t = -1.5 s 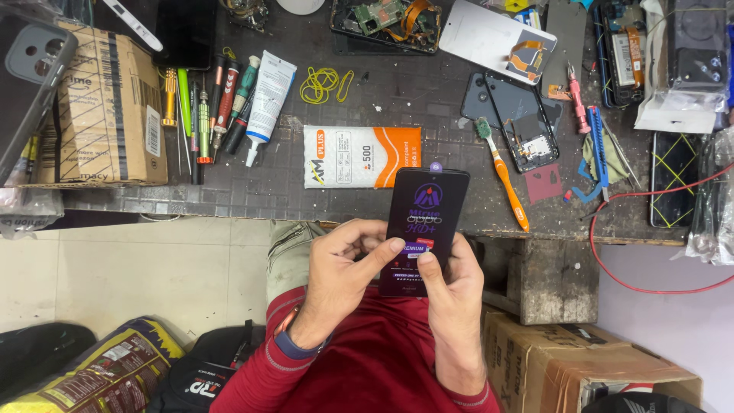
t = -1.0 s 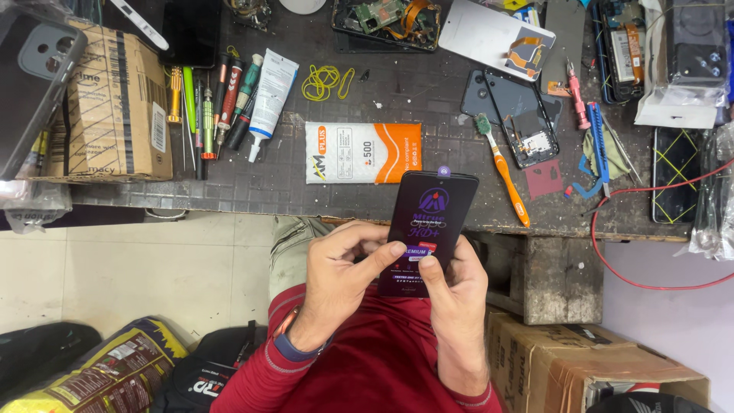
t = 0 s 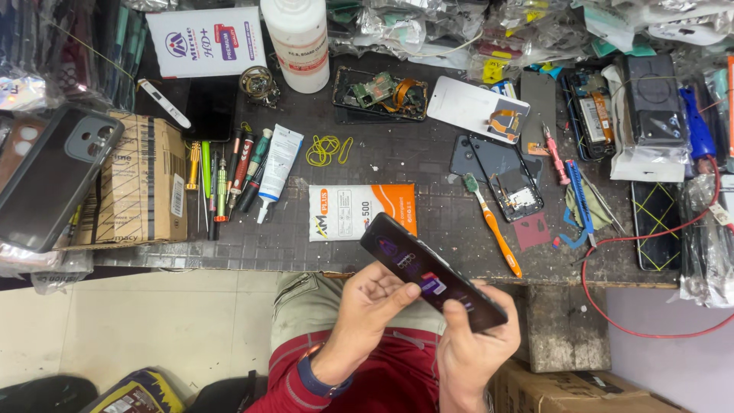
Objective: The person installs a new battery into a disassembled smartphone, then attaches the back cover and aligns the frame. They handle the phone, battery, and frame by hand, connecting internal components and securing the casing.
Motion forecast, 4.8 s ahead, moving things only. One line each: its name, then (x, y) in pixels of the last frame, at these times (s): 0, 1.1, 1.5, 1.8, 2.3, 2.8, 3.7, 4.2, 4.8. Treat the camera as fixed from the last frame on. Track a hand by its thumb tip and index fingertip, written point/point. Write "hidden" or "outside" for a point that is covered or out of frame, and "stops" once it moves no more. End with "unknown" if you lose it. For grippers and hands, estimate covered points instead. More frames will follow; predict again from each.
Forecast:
opened smartphone with battery: (432, 273) (400, 218) (391, 219) (394, 218) (407, 213) (412, 213) (409, 216) (409, 226) (406, 222)
left hand: (414, 287)/(414, 275) (386, 220)/(389, 204) (371, 219)/(377, 208) (382, 222)/(380, 207) (398, 217)/(398, 205) (404, 217)/(403, 205) (401, 218)/(399, 206) (398, 229)/(395, 215) (396, 225)/(395, 207)
right hand: (450, 302)/(478, 291) (394, 225)/(400, 209) (383, 226)/(387, 212) (385, 226)/(390, 212) (405, 224)/(407, 208) (439, 219)/(414, 210) (428, 226)/(413, 215) (405, 236)/(407, 221) (398, 224)/(406, 211)

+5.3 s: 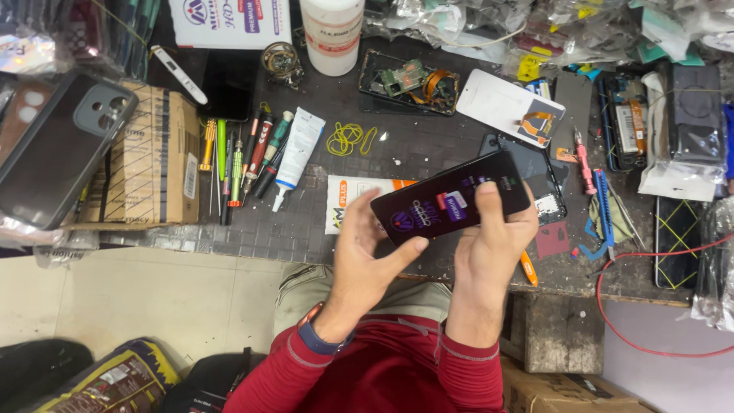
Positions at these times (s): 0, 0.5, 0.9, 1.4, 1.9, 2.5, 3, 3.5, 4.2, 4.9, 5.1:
opened smartphone with battery: (450, 198) (437, 216) (418, 225) (385, 242) (354, 238) (361, 242) (369, 244) (442, 274) (476, 245) (490, 232) (487, 236)
black phone mid-frame: (534, 181) (534, 181) (534, 181) (534, 181) (534, 181) (529, 183) (568, 175) (576, 184) (598, 198) (646, 258) (634, 260)
blue-grey phone back cover: (522, 162) (522, 162) (522, 162) (522, 162) (522, 162) (522, 162) (536, 172) (532, 179) (539, 208) stops
orange and white toothbrush: (528, 267) (528, 267) (528, 267) (528, 267) (528, 267) (528, 267) (528, 267) (528, 267) (500, 238) (511, 212) (511, 212)
white display panel with orange flex: (510, 108) (510, 108) (510, 108) (510, 108) (510, 108) (510, 108) (507, 116) (504, 119) (500, 129) stops
left hand: (422, 242)/(381, 187) (398, 232)/(399, 215) (379, 229)/(381, 209) (367, 226)/(382, 199) (352, 224)/(368, 191) (358, 227)/(379, 195) (364, 231)/(387, 201) (452, 266)/(465, 241) (487, 238)/(496, 212) (497, 221)/(511, 195) (491, 225)/(507, 200)
right hand: (486, 188)/(494, 176) (480, 227)/(489, 208) (449, 255)/(464, 225) (399, 271)/(413, 270) (490, 259)/(535, 233) (524, 229)/(572, 207) (576, 206)/(622, 189) (580, 213)/(627, 199) (617, 228)/(651, 214) outside/(709, 235) outside/(686, 228)

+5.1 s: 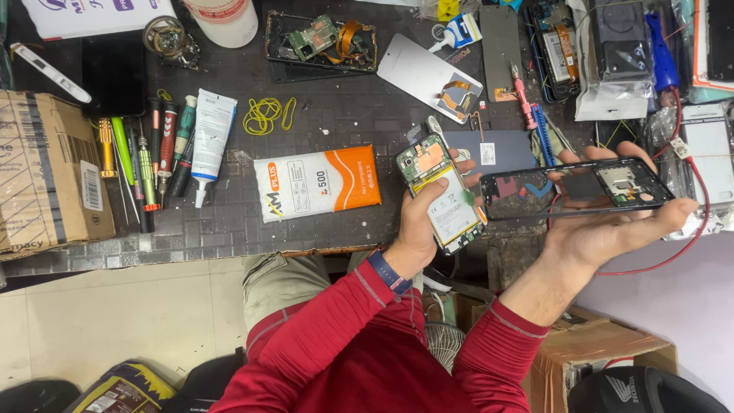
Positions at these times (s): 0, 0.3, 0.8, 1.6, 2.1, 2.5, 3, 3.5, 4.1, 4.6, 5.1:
opened smartphone with battery: (442, 193) (426, 213) (402, 216) (386, 217) (379, 221) (379, 222) (381, 230) stops
black phone mid-frame: (576, 189) (572, 209) (539, 150) (548, 154) stops
small orange flex cable: hidden (477, 121) (477, 121) (479, 120) (475, 119) (485, 128) (375, 240) (375, 224) (364, 229) (364, 227) (371, 237)
left hand: (443, 181)/(456, 153) (422, 199)/(445, 171) (380, 192)/(421, 170) (350, 191)/(402, 170) (347, 196)/(395, 175) (339, 191)/(399, 177) (345, 198)/(393, 181) (351, 200)/(398, 184) (349, 203)/(396, 185) (350, 207)/(391, 184) (350, 207)/(399, 188)
right hand: (685, 213)/(625, 149) (677, 199)/(599, 153) (493, 142)/(522, 99) (493, 112)/(498, 110) (473, 122)/(482, 122) (489, 132)/(496, 132) (394, 266)/(377, 250) (392, 238)/(390, 211) (375, 238)/(377, 225) (386, 241)/(375, 218) (385, 242)/(384, 233)

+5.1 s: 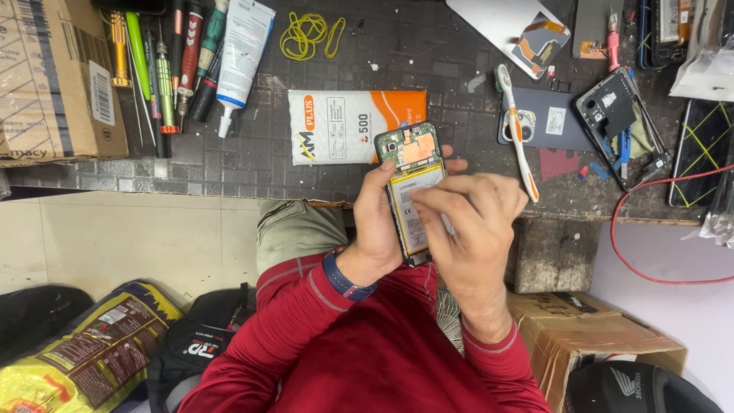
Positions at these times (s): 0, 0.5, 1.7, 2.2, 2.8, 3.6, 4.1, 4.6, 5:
small orange flex cable: (408, 197) (398, 208) (396, 195) (402, 199) (399, 203) (407, 212) stops
left hand: (384, 160)/(441, 146) (404, 187)/(447, 149) (389, 168)/(439, 146) (371, 165)/(435, 147) (361, 173)/(428, 152) (375, 179)/(431, 155) (376, 181)/(431, 156) stops
right hand: (418, 204)/(420, 194) (408, 215)/(405, 213) (403, 211)/(407, 193) (409, 211)/(415, 185) (412, 217)/(405, 190) (417, 221)/(417, 197) stops

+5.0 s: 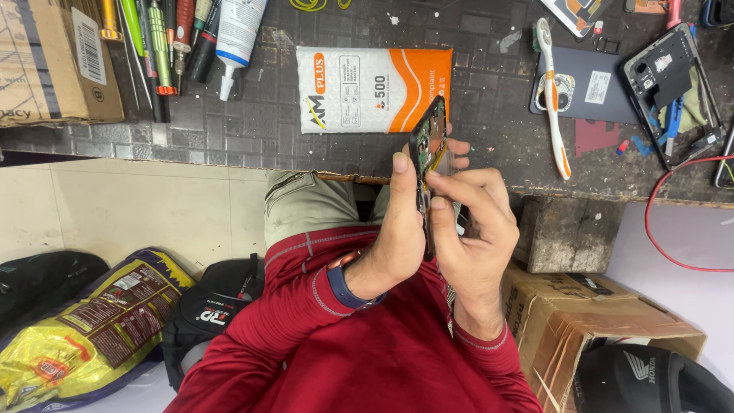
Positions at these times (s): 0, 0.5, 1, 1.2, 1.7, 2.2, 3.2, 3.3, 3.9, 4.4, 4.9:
left hand: (394, 157)/(449, 132) (404, 165)/(448, 140) (405, 168)/(449, 137) (405, 168)/(448, 137) (402, 170)/(446, 136) (404, 170)/(450, 136) (386, 173)/(447, 141) (385, 173)/(446, 138) (385, 165)/(456, 143) (382, 151)/(442, 130) (387, 153)/(447, 135)
right hand: (438, 198)/(436, 175) (440, 203)/(442, 180) (440, 200)/(443, 184) (441, 201)/(450, 185) (444, 200)/(464, 191) (446, 199)/(445, 185) (436, 208)/(432, 184) (437, 212)/(434, 184) (426, 224)/(430, 187) (424, 222)/(429, 197) (432, 208)/(442, 196)

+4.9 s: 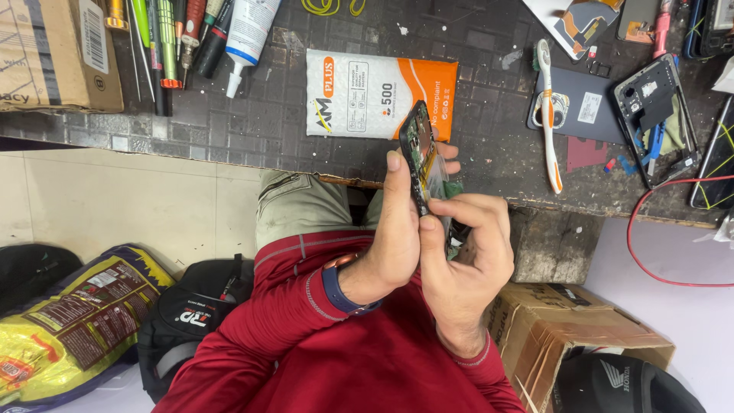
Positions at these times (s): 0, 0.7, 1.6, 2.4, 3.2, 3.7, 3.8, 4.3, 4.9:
opened smartphone with battery: (427, 178) (423, 178) (417, 177) (409, 184) (431, 177) (433, 177) (432, 177) (428, 174) (428, 182)
black phone mid-frame: (655, 120) (655, 120) (655, 120) (655, 120) (670, 128) outside (732, 183) (589, 167) (451, 171)
small orange flex cable: (423, 189) (423, 189) (420, 189) (393, 181) (412, 176) (411, 177) (412, 177) (408, 174) (405, 187)
left hand: (387, 159)/(445, 145) (390, 166)/(437, 141) (381, 162)/(434, 140) (371, 142)/(435, 120) (394, 162)/(457, 122) (396, 160)/(461, 122) (392, 161)/(460, 122) (387, 157)/(454, 117) (386, 164)/(456, 140)
right hand: (428, 216)/(439, 204) (427, 212)/(440, 205) (430, 211)/(438, 204) (630, 191)/(675, 172) (649, 184)/(717, 154) outside outside (603, 257)/(536, 193) (429, 245)/(498, 196)

